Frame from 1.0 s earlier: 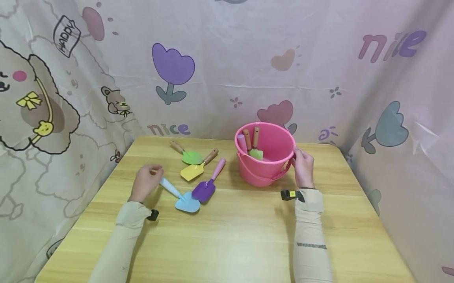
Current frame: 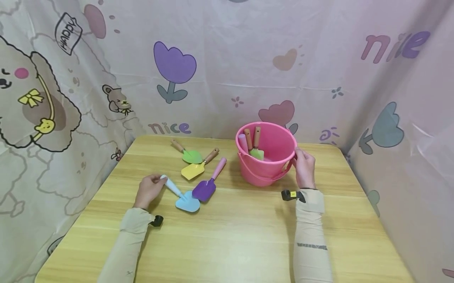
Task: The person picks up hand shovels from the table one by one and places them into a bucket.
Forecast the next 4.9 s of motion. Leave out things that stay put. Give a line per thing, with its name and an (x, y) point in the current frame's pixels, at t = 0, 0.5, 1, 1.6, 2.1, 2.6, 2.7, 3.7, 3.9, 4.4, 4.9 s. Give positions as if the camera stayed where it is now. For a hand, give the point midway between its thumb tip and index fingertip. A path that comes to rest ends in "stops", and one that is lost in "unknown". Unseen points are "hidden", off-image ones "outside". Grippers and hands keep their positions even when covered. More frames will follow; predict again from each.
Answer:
light blue shovel: (179, 196) (178, 196) (175, 193) (166, 188) (164, 182) (174, 170) (177, 167) (204, 148) (212, 146) (229, 143) (243, 146)
left hand: (157, 178) (151, 179) (147, 177) (136, 173) (132, 168) (139, 162) (142, 160) (167, 143) (176, 139) (195, 134) (214, 136)

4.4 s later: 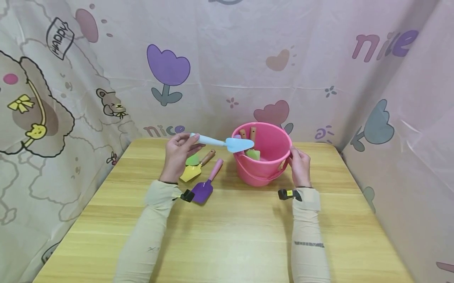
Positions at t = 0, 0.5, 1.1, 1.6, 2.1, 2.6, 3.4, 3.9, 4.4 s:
light blue shovel: (223, 144) (237, 147) (247, 152) (243, 151) stops
left hand: (190, 136) (209, 137) (231, 137) (238, 142) (241, 148) (235, 143) (195, 165) (211, 162) (217, 162)

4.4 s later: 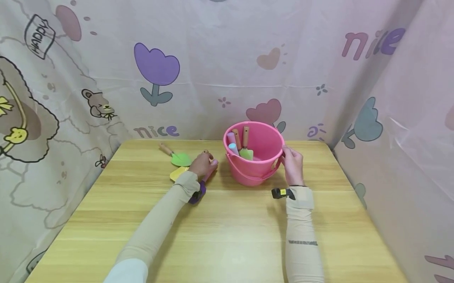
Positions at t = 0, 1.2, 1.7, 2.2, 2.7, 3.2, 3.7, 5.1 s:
purple shovel with pink handle: (203, 183) (182, 186) (183, 185) (187, 170) (185, 152) (202, 137) (226, 139) (236, 147)
left hand: (210, 162) (174, 157) (162, 164) (158, 159) (152, 146) (169, 130) (197, 127) (237, 146)

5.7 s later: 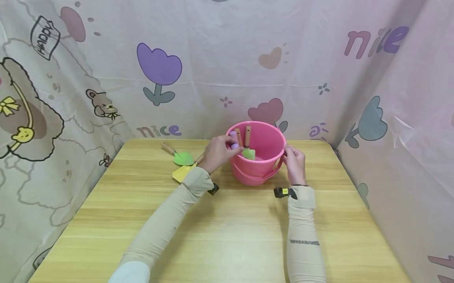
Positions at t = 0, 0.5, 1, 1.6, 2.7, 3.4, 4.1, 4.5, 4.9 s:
green pointed trowel with wooden handle: (177, 156) (177, 156) (177, 156) (177, 156) (174, 153) (171, 155) (165, 162) (159, 161) (161, 156)
left hand: (236, 147) (235, 146) (204, 146) (159, 151) (157, 144) (148, 145) (141, 155) (134, 157) (137, 154)

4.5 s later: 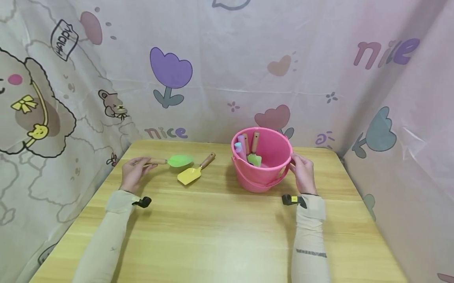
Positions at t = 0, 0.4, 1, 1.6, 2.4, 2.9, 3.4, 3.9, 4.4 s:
green pointed trowel with wooden handle: (170, 161) (174, 156) (189, 148) (212, 141) (246, 151) (251, 158) stops
left hand: (142, 158) (145, 155) (157, 146) (181, 136) (221, 140) (233, 146) (237, 147) (242, 152) (243, 156)

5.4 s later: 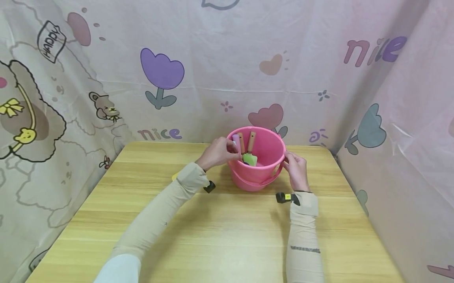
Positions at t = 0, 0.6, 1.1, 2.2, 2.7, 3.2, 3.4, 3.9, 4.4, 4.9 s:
yellow shovel with wooden handle: (177, 176) (177, 176) (177, 176) (197, 156) (187, 173) (183, 181) (181, 184) (180, 187) (184, 176) (190, 159)
left hand: (236, 156) (201, 152) (187, 162) (198, 152) (173, 156) (157, 167) (154, 173) (155, 181) (157, 172) (161, 154)

